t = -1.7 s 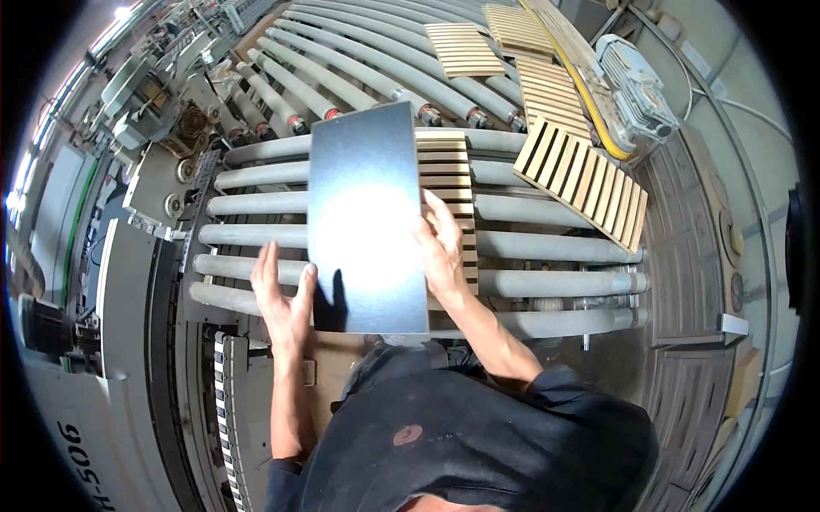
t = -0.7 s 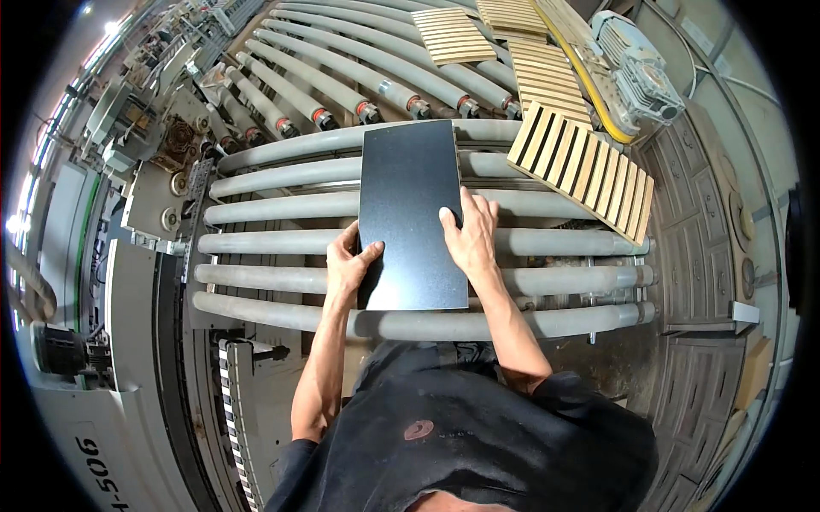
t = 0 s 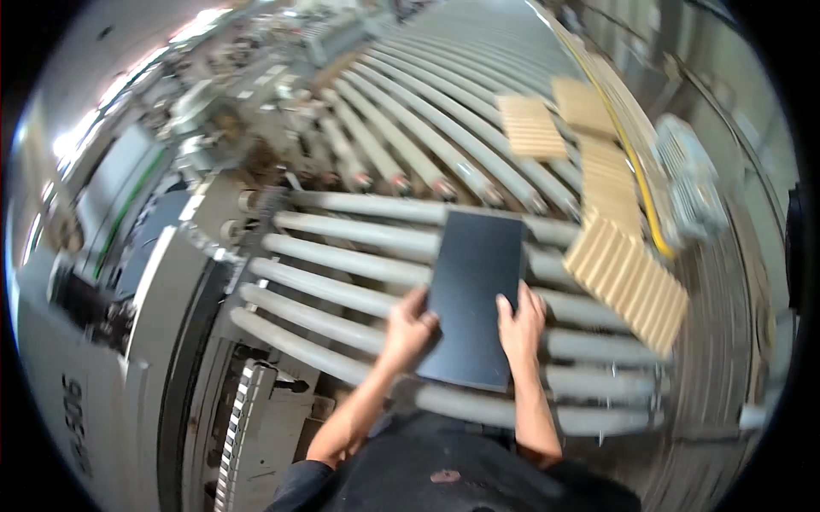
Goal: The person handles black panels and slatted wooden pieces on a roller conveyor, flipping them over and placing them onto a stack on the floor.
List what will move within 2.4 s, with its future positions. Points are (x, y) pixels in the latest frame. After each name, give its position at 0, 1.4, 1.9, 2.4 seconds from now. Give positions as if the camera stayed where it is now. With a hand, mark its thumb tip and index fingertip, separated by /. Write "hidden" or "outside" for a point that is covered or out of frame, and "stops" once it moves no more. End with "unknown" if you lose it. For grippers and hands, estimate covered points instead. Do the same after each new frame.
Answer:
left hand: (435, 313)/(422, 285) (427, 375)/(419, 334) (430, 382)/(403, 358) (401, 491)/(402, 493)
right hand: (500, 301)/(523, 281) (496, 376)/(506, 324) (409, 271)/(389, 239) (388, 219)/(373, 196)

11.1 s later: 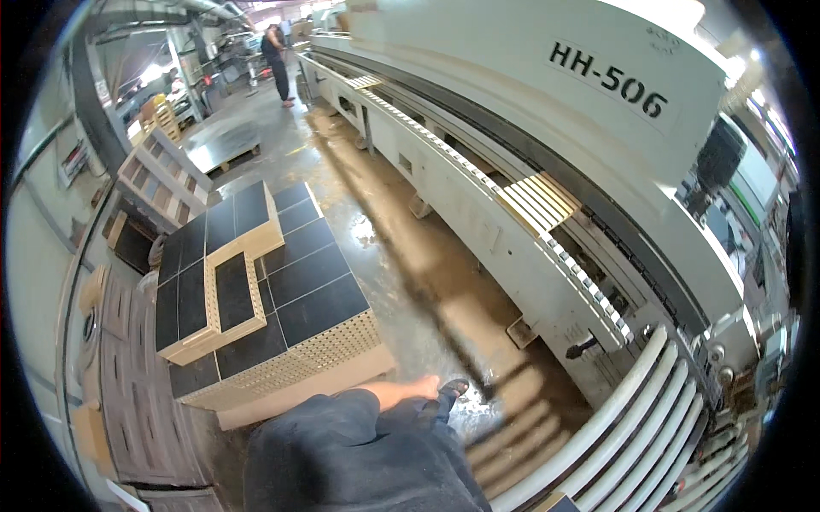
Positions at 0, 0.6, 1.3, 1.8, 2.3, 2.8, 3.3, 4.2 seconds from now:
black-backed slatted wooden panel: (564, 506) outside outside stops
black-backed slatted wooden panel: (541, 201) (541, 201) (704, 271) (729, 295) (719, 336) (714, 376) (740, 401) outside
left hand: (434, 394)/(435, 392) (480, 334)/(482, 325) (598, 275)/(598, 256) (632, 325)/(637, 301) (658, 372)/(667, 344) (671, 392)/(679, 375) (671, 394)/(684, 388) (610, 504)/(635, 495)
right hand: outside outside (650, 379)/(660, 381) (659, 348)/(675, 351) (675, 384)/(688, 389) (672, 421)/(666, 438) (679, 453)/(674, 453) outside

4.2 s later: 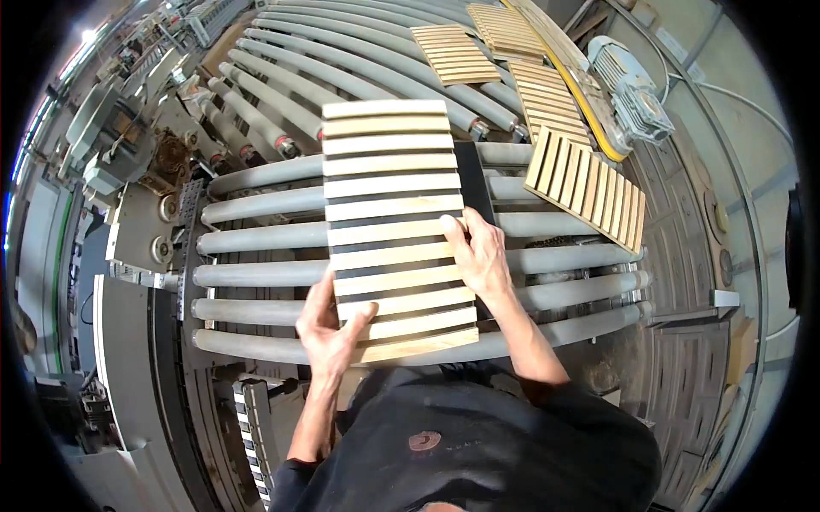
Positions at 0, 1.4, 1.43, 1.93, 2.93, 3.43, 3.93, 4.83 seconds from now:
black-backed slatted wooden panel: (396, 230) (457, 227) (454, 228) (452, 227) (440, 239) stops
black-backed slatted wooden panel: outside outside outside outside outside (225, 256) (274, 236) (452, 259)
slatted wooden panel: (587, 187) (587, 187) (587, 187) (581, 168) (568, 124) stops
left hand: (373, 302)/(337, 264) (440, 280)/(403, 246) (442, 280)/(405, 246) (442, 276)/(401, 245) (223, 309)/(212, 313) (231, 296)/(234, 287) (311, 356)/(276, 311) (534, 309)/(527, 278)
right hand: (444, 217)/(456, 224) (551, 149)/(538, 153) (548, 141)/(535, 145) (587, 222)/(598, 196) (268, 189)/(270, 170) (244, 249)/(263, 239) (287, 242)/(262, 228) (502, 240)/(496, 209)

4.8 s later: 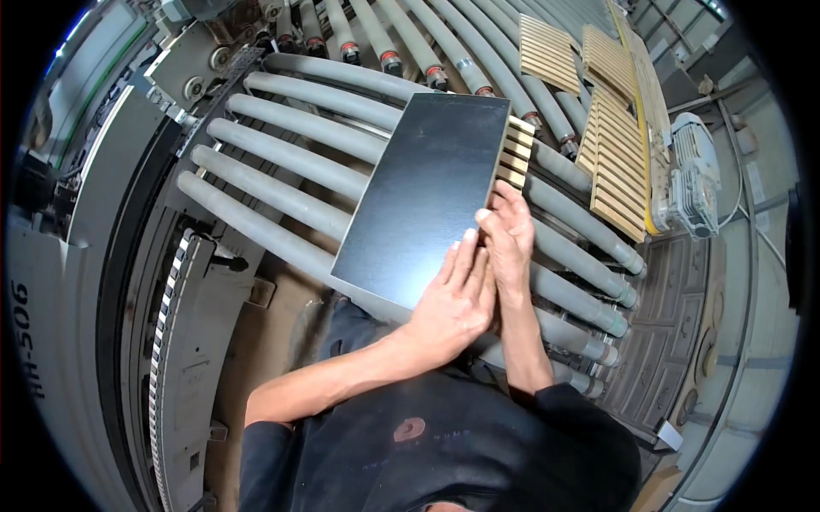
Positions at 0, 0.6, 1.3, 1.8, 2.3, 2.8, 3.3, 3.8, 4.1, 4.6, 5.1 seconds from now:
black-backed slatted wooden panel: hidden hidden hidden (469, 230) (460, 219) (401, 194) hidden hidden hidden hidden hidden
black-backed slatted wooden panel: hidden hidden hidden (478, 248) (471, 236) (424, 230) (304, 438) hidden hidden hidden hidden
black-backed slatted wooden panel: (516, 151) hidden hidden (460, 209) (452, 200) (399, 174) hidden hidden hidden hidden hidden
black-backed slatted wooden panel: (423, 198) (443, 177) (428, 187) (438, 193) (426, 186) (349, 220) (275, 483) outside outside outside outside
left hand: (479, 296)/(487, 259) (424, 174)/(404, 155) (401, 244)/(390, 244) (377, 276)/(325, 220) (388, 264)/(324, 217) (388, 309)/(290, 281) (343, 492)/(328, 492) outside outside outside outside
right hand: (484, 209)/(496, 180) (469, 207)/(488, 182) (472, 123)/(467, 109) (544, 196)/(554, 158) (524, 188)/(538, 159) (400, 223)/(404, 192) (257, 401)/(248, 371) outside outside outside outside

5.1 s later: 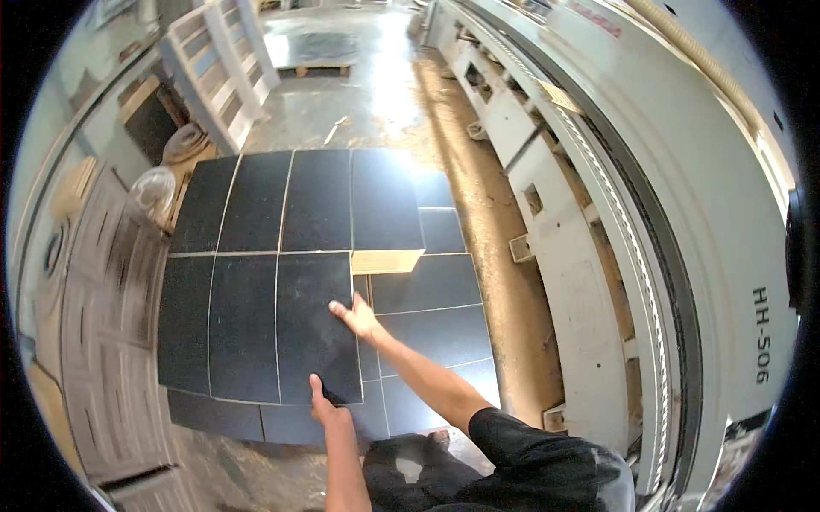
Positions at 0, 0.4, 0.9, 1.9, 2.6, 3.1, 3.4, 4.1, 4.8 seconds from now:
left hand: (314, 370)/(323, 371) (355, 428)/(362, 430) (503, 466)/(497, 462) outside unknown
right hand: (330, 303)/(346, 292) (411, 433)/(416, 420) (557, 507)/(559, 498) unknown

